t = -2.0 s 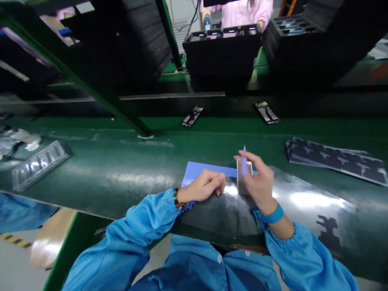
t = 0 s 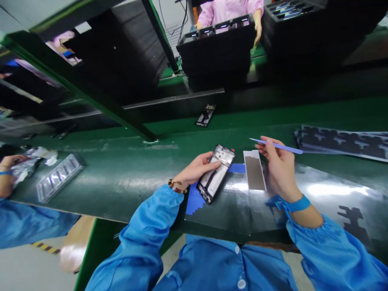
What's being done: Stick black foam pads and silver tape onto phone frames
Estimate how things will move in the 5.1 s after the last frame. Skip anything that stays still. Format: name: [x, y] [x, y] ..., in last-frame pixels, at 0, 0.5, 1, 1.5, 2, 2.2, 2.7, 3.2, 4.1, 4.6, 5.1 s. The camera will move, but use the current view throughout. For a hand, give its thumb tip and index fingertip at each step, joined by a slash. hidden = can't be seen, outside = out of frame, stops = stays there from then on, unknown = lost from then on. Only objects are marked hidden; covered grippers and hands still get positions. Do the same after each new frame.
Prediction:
blue tweezers: [278, 146] [271, 147] [275, 144] [276, 146] [266, 149] [267, 148] [242, 168] [241, 169] [266, 187] [284, 155] [289, 155]
black phone frame: [216, 173] [229, 210] [226, 210] [226, 210] [226, 210] [226, 210] [227, 211] [227, 213] stops
black phone frame: [206, 115] [206, 115] [206, 115] [215, 111] [155, 161] [150, 163] [150, 166] stops
left hand: [221, 164]/[220, 159] [229, 195]/[229, 180] [217, 137]/[214, 125] [214, 120]/[208, 111] [156, 172]/[149, 165] [166, 171]/[160, 161] [222, 194]/[219, 184] [222, 195]/[218, 182] [220, 197]/[222, 195] [254, 172]/[253, 163] [249, 173]/[252, 164]
right hand: [268, 139]/[262, 137] [259, 141]/[263, 142] [264, 140]/[267, 141] [261, 143]/[268, 142] [254, 146]/[262, 147] [255, 145]/[263, 146] [228, 166]/[241, 171] [229, 168]/[243, 171] [252, 180]/[268, 185] [269, 151]/[284, 154] [275, 151]/[292, 156]

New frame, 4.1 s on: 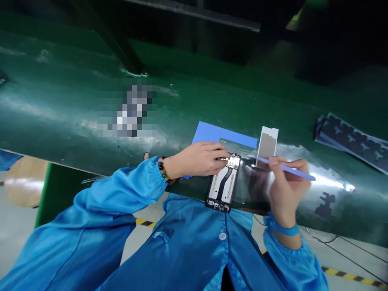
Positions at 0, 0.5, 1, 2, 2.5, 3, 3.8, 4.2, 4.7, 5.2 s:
blue tweezers: [285, 168] [305, 140] [317, 141] [243, 218] [293, 207] [339, 196] [387, 228] [342, 206] [268, 183] [266, 180]
black phone frame: [223, 183] [221, 183] [221, 183] [225, 176] [226, 177] [226, 167] [220, 172] [222, 175] [230, 180] [231, 180]
black foam pad: [326, 205] [326, 205] [326, 205] [326, 205] hidden hidden [337, 200] [288, 180] [234, 170] [237, 170]
left hand: [223, 167]/[224, 165] [265, 150]/[265, 139] [260, 150]/[265, 140] [207, 208]/[209, 208] [209, 210]/[210, 208] [256, 219]/[252, 209] [322, 242]/[312, 214] [230, 165]/[236, 152] [227, 163]/[236, 154] [228, 163]/[236, 155]
right hand: [271, 158]/[284, 166] [291, 131]/[303, 139] [304, 132]/[316, 143] [228, 209]/[238, 218] [277, 201]/[292, 207] [353, 198]/[345, 213] [368, 213]/[383, 229] [322, 193]/[337, 203] [255, 172]/[266, 184] [254, 170]/[266, 182]

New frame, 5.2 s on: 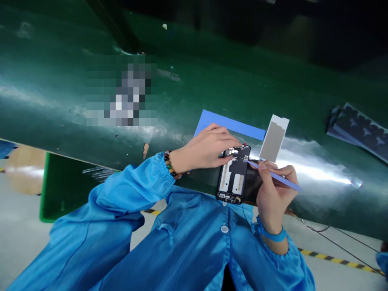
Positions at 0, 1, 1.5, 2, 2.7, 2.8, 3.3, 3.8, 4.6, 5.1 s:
blue tweezers: [273, 175] [322, 173] [313, 145] [306, 125] [301, 123] [299, 122] [297, 122] [324, 119] [300, 124] [296, 128]
black phone frame: [233, 173] [238, 176] [237, 185] [234, 51] [243, 41] stops
black phone frame: [129, 95] [129, 95] [129, 95] [129, 95] [131, 91] [130, 91] [197, 114] [246, 133] [256, 137] [258, 150]
black foam pad: [240, 163] [242, 163] [238, 171] [241, 106] [244, 33] stops
small black plastic cover: hidden hidden hidden hidden [127, 97] [126, 97] [193, 107] [246, 125] [257, 139] [257, 151]
left hand: [233, 155]/[241, 147] [233, 172]/[250, 162] [222, 214]/[233, 212] [226, 48]/[235, 41] [142, 100]/[112, 75] [144, 105]/[119, 81] [211, 121]/[196, 92] [266, 130]/[251, 115] [257, 134]/[257, 110] [249, 151]/[257, 144]
right hand: [261, 164]/[272, 176] [307, 159]/[326, 170] unknown

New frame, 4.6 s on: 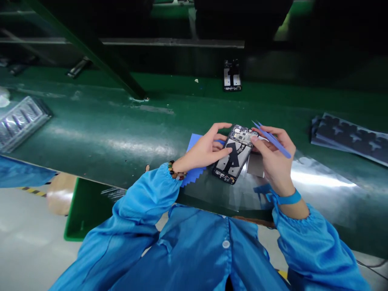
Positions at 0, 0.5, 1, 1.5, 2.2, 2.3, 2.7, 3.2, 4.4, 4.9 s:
blue tweezers: [272, 139] [269, 143] [264, 144] [271, 143] [261, 144] [261, 144] [261, 145] [262, 145] [287, 141] [288, 141]
black phone frame: [235, 154] [239, 165] [236, 166] [237, 164] [231, 169] [229, 173] [229, 174] [228, 176] [246, 153] [247, 152]
small black plastic cover: [233, 155] [238, 166] [228, 165] [184, 116] [174, 128] stops
left hand: [234, 151]/[234, 130] [232, 166]/[239, 159] [234, 171]/[230, 167] [187, 124]/[184, 114] [233, 161]/[232, 137] [231, 164]/[233, 142] [230, 166]/[232, 144] [229, 165]/[232, 144] [232, 181]/[238, 136] [235, 182]/[239, 137]
right hand: [252, 137]/[261, 129] [249, 139]/[256, 133] [246, 141]/[252, 135] [249, 140]/[258, 133] [243, 142]/[249, 136] [245, 139]/[248, 137] [247, 139]/[248, 137] [245, 139]/[248, 138] [267, 133]/[278, 128] [269, 133]/[280, 129]

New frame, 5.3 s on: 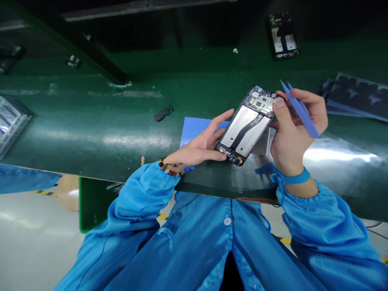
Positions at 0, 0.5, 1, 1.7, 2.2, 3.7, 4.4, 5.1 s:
blue tweezers: [299, 109] [299, 109] [298, 110] [294, 110] [286, 112] [220, 168] [255, 162] [259, 161]
black phone frame: [247, 125] [247, 126] [247, 126] [245, 127] [219, 168] [221, 173] [222, 176] [223, 176]
left hand: [232, 161]/[235, 111] [230, 155]/[236, 111] [230, 152]/[234, 111] [231, 158]/[235, 114] [222, 157]/[228, 136] [211, 146]/[215, 150] [223, 157]/[229, 154] [222, 159]/[227, 160]
right hand: [276, 103]/[294, 95] [273, 104]/[291, 95] [272, 104]/[289, 95] [271, 103]/[286, 94] [280, 96]/[267, 102] [204, 166]/[214, 168] [240, 155]/[253, 161] [241, 153]/[253, 160]

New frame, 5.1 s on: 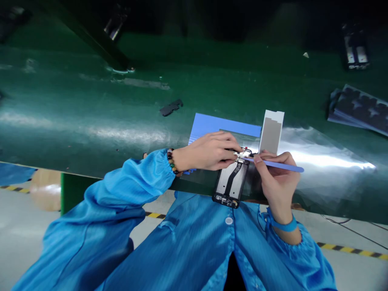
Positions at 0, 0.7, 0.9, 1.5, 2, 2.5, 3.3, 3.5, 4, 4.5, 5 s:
blue tweezers: [274, 164] [330, 123] [317, 120] [357, 120] [338, 167] [347, 163] [313, 114] [314, 113] [321, 113] [280, 207] [258, 212]
left hand: [234, 161]/[237, 161] [246, 162]/[246, 156] [267, 143]/[270, 127] [264, 139]/[267, 129] [259, 152]/[268, 136] [250, 158]/[255, 146] [273, 132]/[275, 116] [273, 132]/[274, 117] [272, 131]/[275, 116] [220, 204]/[234, 177] [219, 207]/[221, 202]
right hand: [256, 156]/[267, 163] [307, 116]/[322, 121] [296, 112]/[313, 119] [346, 109]/[358, 119] [319, 160]/[327, 163] [325, 148]/[334, 152] [300, 106]/[310, 112] [301, 106]/[311, 113] [311, 103]/[320, 111] [263, 198]/[278, 208] [241, 204]/[253, 212]

